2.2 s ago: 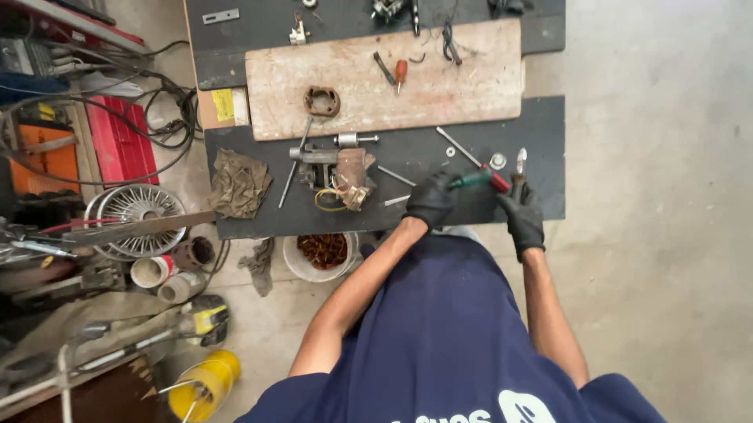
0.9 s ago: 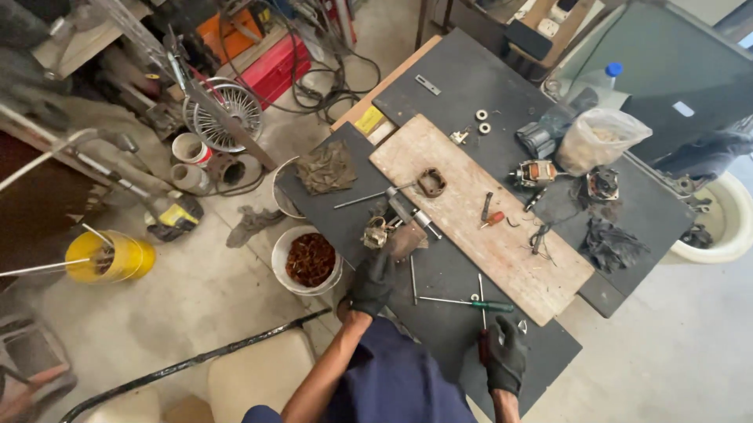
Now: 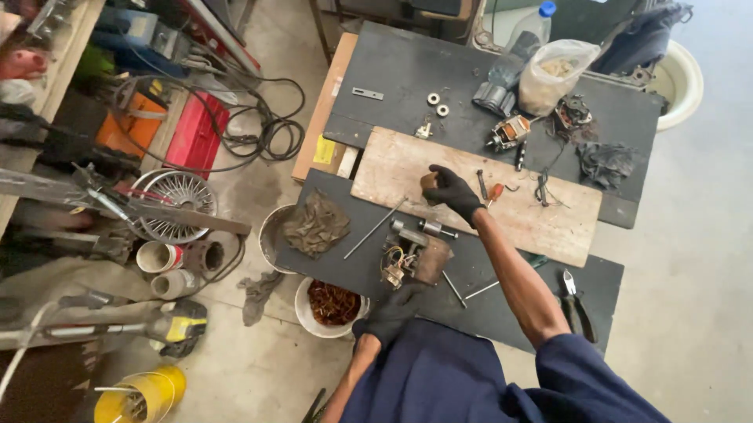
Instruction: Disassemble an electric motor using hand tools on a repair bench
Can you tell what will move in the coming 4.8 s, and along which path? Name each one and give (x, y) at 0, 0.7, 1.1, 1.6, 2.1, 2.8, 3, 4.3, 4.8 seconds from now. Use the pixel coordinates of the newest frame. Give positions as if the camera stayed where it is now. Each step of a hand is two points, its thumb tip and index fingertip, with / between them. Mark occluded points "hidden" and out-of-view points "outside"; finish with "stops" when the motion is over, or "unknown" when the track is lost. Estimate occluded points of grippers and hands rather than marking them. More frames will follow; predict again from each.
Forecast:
green-handled screwdriver: (508, 276) (509, 269) (518, 299) (495, 303) (491, 305) (485, 306) (486, 308) (502, 287) (510, 278)
rusty hollow stator core: (432, 187) (576, 379) (586, 353) (571, 356) (574, 363) (564, 334) (597, 349) (569, 339) (539, 312)
left hand: (421, 298)/(425, 291) (512, 265)/(505, 267) (537, 312)/(535, 298) (513, 318)/(515, 301) (510, 320)/(514, 302) (501, 319)/(506, 307) (502, 321)/(505, 309) (514, 298)/(507, 286) (501, 295)/(493, 291)
right hand: (423, 194)/(429, 168) (596, 368)/(571, 352) (607, 343)/(587, 334) (586, 344)/(568, 335) (590, 351)/(573, 340) (559, 320)/(567, 316) (596, 333)/(603, 332) (553, 328)/(573, 321) (537, 307)/(540, 294)

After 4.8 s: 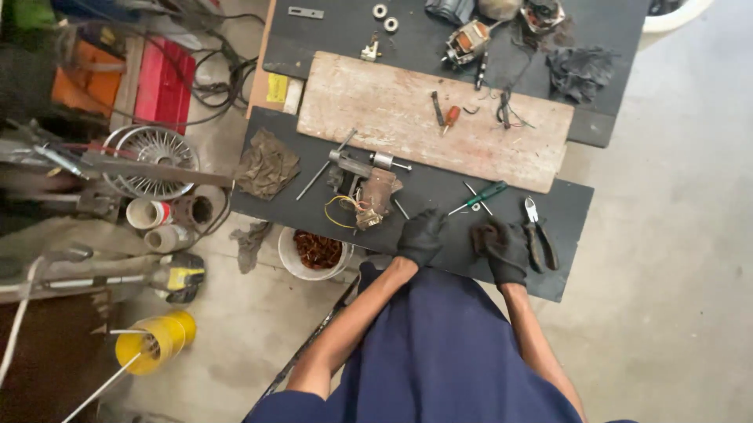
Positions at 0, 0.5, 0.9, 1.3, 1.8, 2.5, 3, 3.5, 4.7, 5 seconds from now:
green-handled screwdriver: (464, 206) (469, 204) (469, 204) (469, 204) (469, 204) (469, 204) (469, 204) (455, 210) (408, 221) (408, 221)
grey and rusty motor with yellow wires: (366, 192) (366, 192) (368, 185) (350, 198) (379, 210) (358, 199) (367, 196) (376, 204) (363, 189) (363, 189)
left hand: (449, 223)/(443, 220) (318, 191)/(320, 176) (355, 154)/(357, 160) (335, 199)/(335, 179) (353, 232)/(349, 187) (348, 221)/(336, 174) (382, 194)/(382, 169) (364, 182)/(375, 178) (336, 135)/(361, 160) (352, 121)/(364, 148)
right hand: (487, 232)/(491, 220) (474, 201)/(473, 204) (395, 167)/(394, 184) (366, 192)/(372, 201) (396, 207)/(405, 202) (364, 197)/(369, 193) (406, 205)/(415, 208) (474, 203)/(470, 194) (499, 218)/(507, 214) (501, 227)/(502, 215)

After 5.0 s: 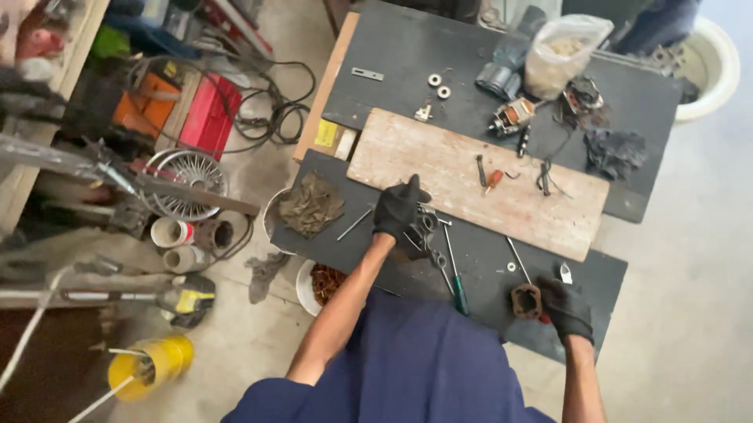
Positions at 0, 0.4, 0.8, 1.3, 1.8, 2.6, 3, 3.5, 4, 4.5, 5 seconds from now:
grey and rusty motor with yellow wires: (412, 239) (412, 239) (412, 239) (412, 239) (453, 259) (450, 251) (447, 259) (450, 258) (435, 258) stops
long red-handled screwdriver: (527, 280) (527, 280) (526, 278) (556, 299) (477, 337) (482, 316) (475, 330) (477, 325) (450, 319) (433, 308) (442, 316)
left hand: (420, 177)/(424, 201) (470, 225)/(469, 216) (499, 278)/(490, 273) (525, 261)/(514, 249) (515, 244)/(509, 255) (441, 253)/(443, 227) (439, 261)/(430, 241) (438, 264)/(422, 248) (432, 262)/(415, 257) (427, 273)/(414, 258) (425, 265)/(413, 256)
right hand: (541, 288)/(542, 277) (538, 282)/(536, 275) (531, 301)/(533, 285) (559, 324)/(570, 319) (478, 348)/(486, 335) (481, 331)/(486, 330) (476, 342)/(479, 338) (486, 345)/(489, 346) (453, 336)/(450, 336) (420, 318)/(424, 318) (439, 328)/(438, 325)

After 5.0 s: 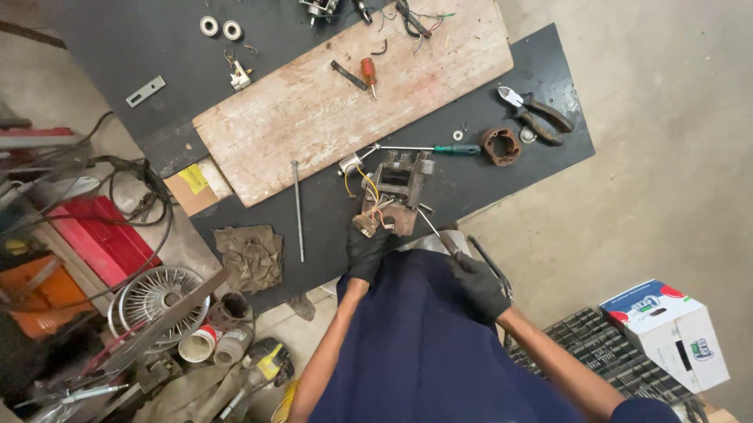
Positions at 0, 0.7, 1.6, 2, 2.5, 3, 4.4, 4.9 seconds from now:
grey and rusty motor with yellow wires: (393, 196) (409, 199) (386, 247) (358, 254) (357, 249) (360, 254) (351, 259) (348, 242)
long red-handled screwdriver: (442, 241) (490, 221) (443, 195) (417, 250) (414, 239) (424, 239) (443, 206) (439, 213)
left hand: (390, 210)/(375, 209) (401, 239)/(358, 221) (364, 267)/(350, 264) (327, 269)/(322, 267) (327, 266)/(323, 265) (335, 271)/(332, 270) (321, 260)/(300, 255) (308, 240)/(310, 243)
right hand: (448, 262)/(446, 257) (491, 239)/(491, 227) (447, 208)/(447, 209) (436, 265)/(432, 250) (427, 256)/(425, 241) (433, 252)/(437, 245) (451, 216)/(448, 211) (451, 223)/(456, 223)

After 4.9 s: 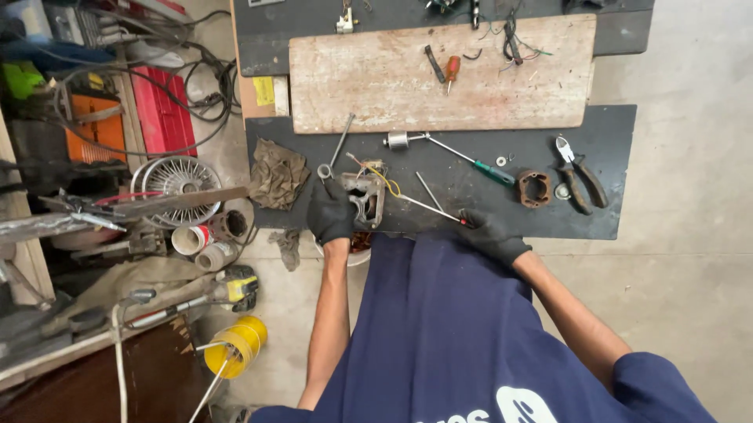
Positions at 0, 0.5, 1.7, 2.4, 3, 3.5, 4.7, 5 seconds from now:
grey and rusty motor with yellow wires: (360, 200) (332, 202) (312, 199) (318, 199) (325, 199) (331, 195) (327, 198) (323, 199)
long red-handled screwdriver: (447, 216) (402, 219) (306, 197) (302, 195) (320, 226) (317, 231) (328, 228) (310, 209)
left hand: (329, 180)/(329, 185) (293, 175)/(290, 174) (272, 170)/(282, 178) (270, 176)/(281, 180) (284, 178)/(284, 180) (292, 173)/(287, 174) (287, 173)/(287, 176) (283, 177)/(286, 180)
right hand: (452, 229)/(457, 231) (413, 236)/(420, 227) (280, 203)/(308, 207) (281, 203)/(305, 205) (310, 241)/(318, 232) (306, 252)/(316, 237) (313, 247)/(330, 235) (297, 232)/(309, 221)

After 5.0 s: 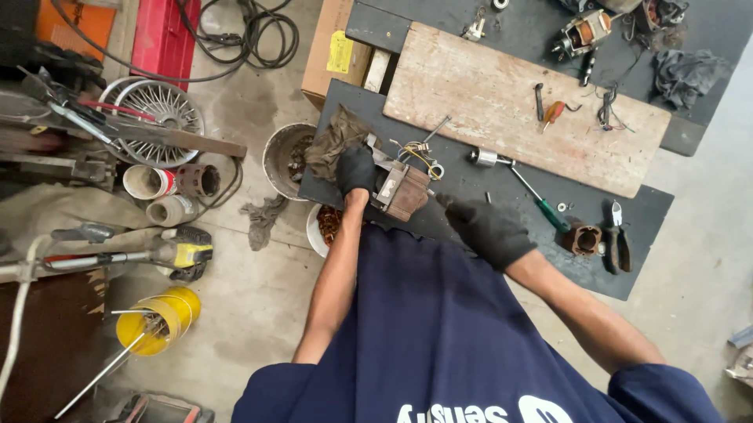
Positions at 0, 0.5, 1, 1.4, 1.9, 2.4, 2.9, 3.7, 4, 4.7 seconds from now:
grey and rusty motor with yellow wires: (398, 188) (394, 185) (392, 182) (391, 183) (427, 173) (449, 173) (437, 179) (421, 185) (417, 188) (409, 181)
long red-handled screwdriver: (438, 196) (428, 192) (431, 194) (472, 202) (469, 205) (528, 205) (516, 219) stops
dark-handled cutting pliers: (616, 236) (616, 236) (616, 236) (616, 236) (616, 236) (616, 236) (616, 236) (633, 236) (538, 221) (453, 231)
left hand: (365, 152)/(363, 156) (365, 143)/(359, 150) (366, 141)/(355, 147) (364, 140)/(361, 141) (431, 173)/(441, 152) (473, 175)/(469, 161) (447, 163)/(442, 151) (431, 204)/(392, 168) (397, 180)/(388, 158) (400, 107)/(403, 90)
right hand: (443, 217)/(449, 209) (427, 202)/(432, 200) (441, 212)/(441, 204) (483, 213)/(483, 202) (480, 215)/(480, 209) (545, 206)/(549, 200) (561, 209)/(566, 199) (630, 251)/(647, 236) (547, 240)/(538, 238) (457, 234)/(444, 242)

